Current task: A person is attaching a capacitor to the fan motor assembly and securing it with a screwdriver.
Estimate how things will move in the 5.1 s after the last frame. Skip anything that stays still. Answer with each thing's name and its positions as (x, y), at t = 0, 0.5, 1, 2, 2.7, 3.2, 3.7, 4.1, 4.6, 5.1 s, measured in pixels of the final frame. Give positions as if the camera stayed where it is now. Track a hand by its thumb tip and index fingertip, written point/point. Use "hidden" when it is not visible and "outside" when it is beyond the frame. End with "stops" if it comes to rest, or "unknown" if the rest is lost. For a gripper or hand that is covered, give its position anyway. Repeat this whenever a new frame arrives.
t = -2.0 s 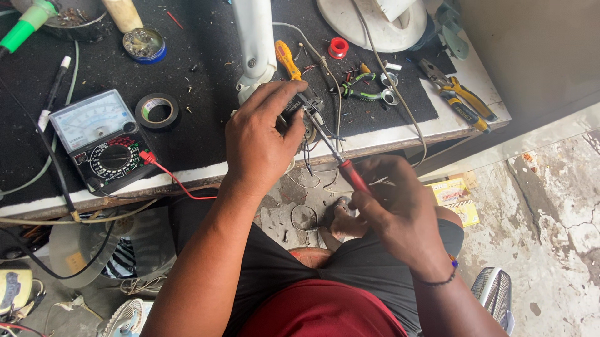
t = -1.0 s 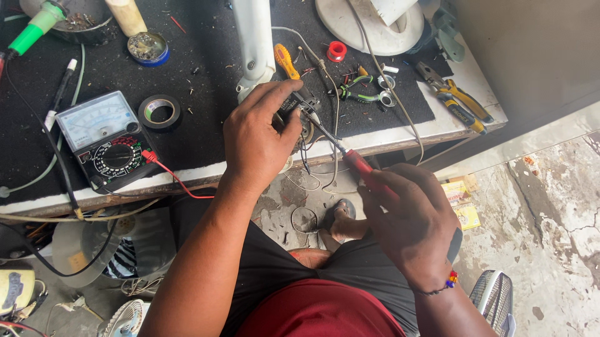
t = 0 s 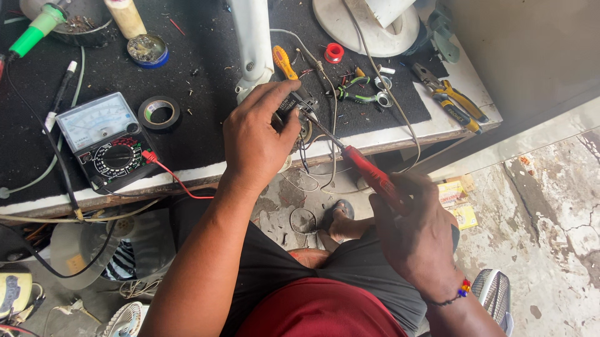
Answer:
red-handled screwdriver: (356, 159) (352, 162) (353, 160) (349, 161) (336, 176) (337, 170) (339, 168) (342, 164) (337, 166) (347, 162)
left hand: (291, 112)/(298, 83) (290, 112)/(297, 83) (291, 110)/(296, 82) (290, 111)/(297, 80) (290, 112)/(296, 80) (289, 111)/(295, 79) (293, 111)/(298, 80) (295, 116)/(305, 78) (302, 123)/(315, 118) (304, 122)/(314, 112)
right hand: (377, 203)/(399, 179) (375, 213)/(401, 179) (387, 199)/(390, 182) (380, 203)/(392, 181) (360, 199)/(347, 230) (348, 200)/(360, 182) (350, 191)/(353, 173) (372, 163)/(350, 166) (342, 226)/(350, 170) (364, 200)/(381, 164)

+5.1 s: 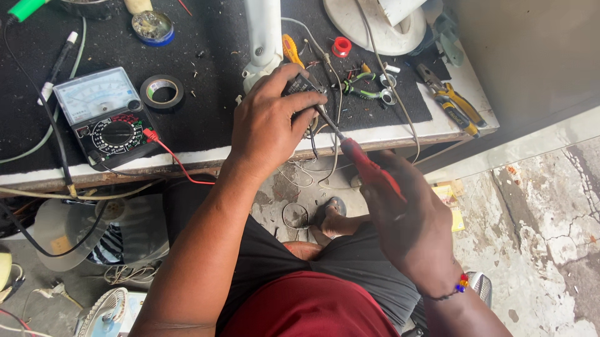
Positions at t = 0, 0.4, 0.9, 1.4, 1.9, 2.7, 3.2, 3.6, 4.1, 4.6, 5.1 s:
red-handled screwdriver: (354, 153) (356, 151) (350, 154) (374, 170) (428, 97) (420, 97) (421, 95) (417, 92) stops
white fan stand with motor: (264, 31) (265, 32) (265, 31) (264, 31) (262, 25) (263, 23) (264, 22) (264, 16) (260, 9) outside (464, 15)
black capacitor: (298, 86) (298, 85) (297, 84) (297, 86) (302, 89) (300, 87) (301, 90) (299, 91) (297, 90) (321, 110) (287, 148)
left hand: (312, 111)/(323, 102) (311, 111)/(322, 100) (309, 112)/(322, 100) (315, 111)/(322, 87) (292, 90)/(306, 62) (287, 80)/(302, 67) (286, 79)/(299, 67) (265, 72)/(276, 45) (284, 54)/(259, 52) (311, 60)/(285, 31) (321, 93)/(358, 34)
right hand: (367, 192)/(386, 158) (391, 169)/(359, 151) (369, 170)/(356, 187) (384, 196)/(369, 163) (424, 113)/(436, 103) (414, 110)/(428, 92) (411, 111)/(435, 90) (316, 113)/(329, 61) (303, 119)/(310, 74) (323, 138)/(327, 90) outside

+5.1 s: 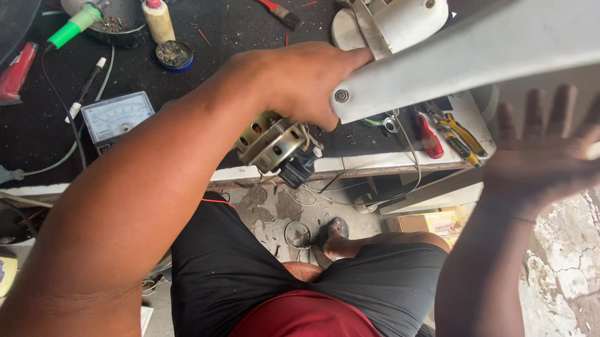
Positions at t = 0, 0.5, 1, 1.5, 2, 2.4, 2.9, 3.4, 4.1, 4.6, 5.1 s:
white fan stand with motor: (459, 61) (450, 144) (392, 151) (382, 146) (363, 128) (316, 86) (304, 94) (302, 104) (299, 109) stops
blue wired fan switch: hidden hidden hidden (346, 189) (328, 180) (294, 171) (292, 185) (290, 194) (297, 208) (304, 196) (296, 193)
left hand: (327, 123)/(363, 72) (295, 118)/(340, 98) (286, 70)/(312, 67) (299, 63)/(282, 68) (349, 82)/(326, 91) (303, 43)/(292, 50) (291, 52)/(289, 60) (282, 60)/(270, 53) (282, 199)/(282, 188) (291, 203)/(287, 185) (293, 206)/(286, 186)
right hand: outside (550, 173)/(534, 140) (404, 201)/(398, 190) (376, 196)/(386, 190) (365, 187)/(362, 180) (338, 166)/(320, 154) (329, 184)/(326, 166) (315, 196)/(311, 175) (321, 206)/(322, 196) (314, 215)/(323, 191) (333, 208)/(328, 202)

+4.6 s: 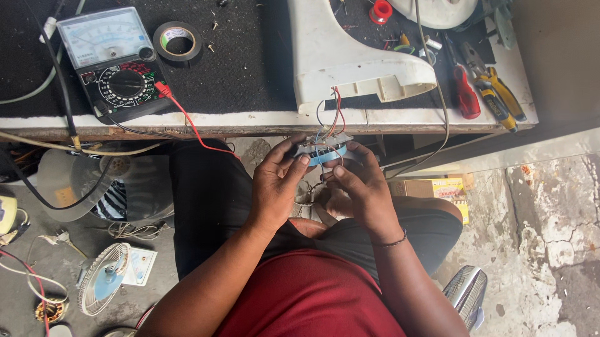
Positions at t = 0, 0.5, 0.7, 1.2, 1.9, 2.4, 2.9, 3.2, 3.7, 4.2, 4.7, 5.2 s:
blue wired fan switch: (322, 150) (312, 145) (306, 145) (304, 153) (306, 157) (322, 156) (324, 161) (323, 160) (319, 154) (328, 144) stops
left hand: (306, 157)/(302, 136) (307, 160)/(300, 137) (301, 158)/(293, 137) (296, 155)/(288, 135) (299, 158)/(297, 138) (335, 176)/(315, 138) (344, 180)/(313, 135) (343, 178)/(316, 132) (332, 160)/(314, 127) (342, 117)/(357, 101) (353, 84)/(364, 74) (364, 90)/(361, 85)
right hand: (332, 172)/(342, 146) (356, 165)/(348, 158) (371, 165)/(360, 154) (366, 168)/(354, 152) (354, 160)/(340, 162) (330, 148)/(340, 127) (322, 148)/(332, 135) (329, 146)/(337, 129) (359, 122)/(354, 124) (373, 111)/(371, 114) (371, 103)/(380, 83) (375, 84)/(375, 80)

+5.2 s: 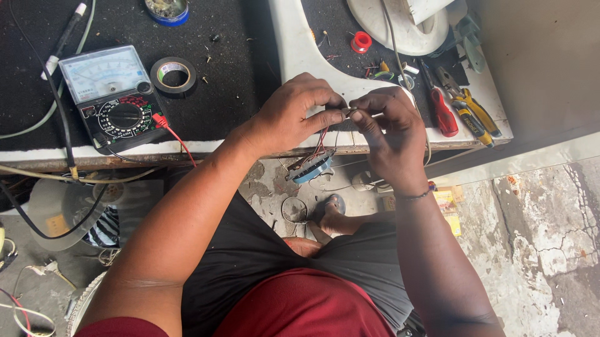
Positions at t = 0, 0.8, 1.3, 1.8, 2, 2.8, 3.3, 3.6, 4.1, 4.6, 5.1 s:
yellow-handled pliers: (466, 106) (464, 98) (475, 97) (382, 173) (361, 163) (359, 164) (359, 167) stops
left hand: (346, 115)/(343, 110) (345, 91)/(342, 100) (341, 94)/(342, 92) (342, 129)/(342, 114) (340, 126)/(343, 117) (343, 129)/(340, 123) (343, 129)/(344, 124) (344, 129)/(345, 123) (342, 129)/(344, 123) (342, 133)/(344, 130) (341, 131)/(343, 130)
right hand: (356, 110)/(355, 106) (463, 99)/(478, 92) (478, 107)/(472, 103) (365, 190)/(370, 185) (344, 184)/(352, 156) (345, 182)/(363, 146) (347, 197)/(341, 160) (350, 199)/(342, 171) (350, 203)/(349, 157) (358, 207)/(369, 155) (353, 202)/(362, 152)

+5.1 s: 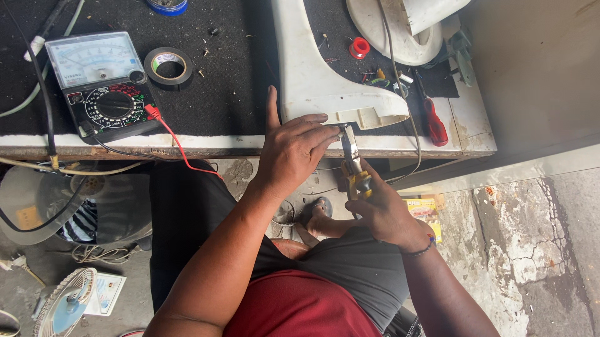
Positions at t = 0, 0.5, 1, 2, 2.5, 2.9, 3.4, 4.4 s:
right hand: (345, 206)/(356, 157) (343, 204)/(351, 156) (351, 203)/(352, 158) (354, 191)/(354, 154) (350, 188)/(351, 155) (344, 191)/(349, 152) (343, 201)/(337, 173) (346, 189)/(336, 173)

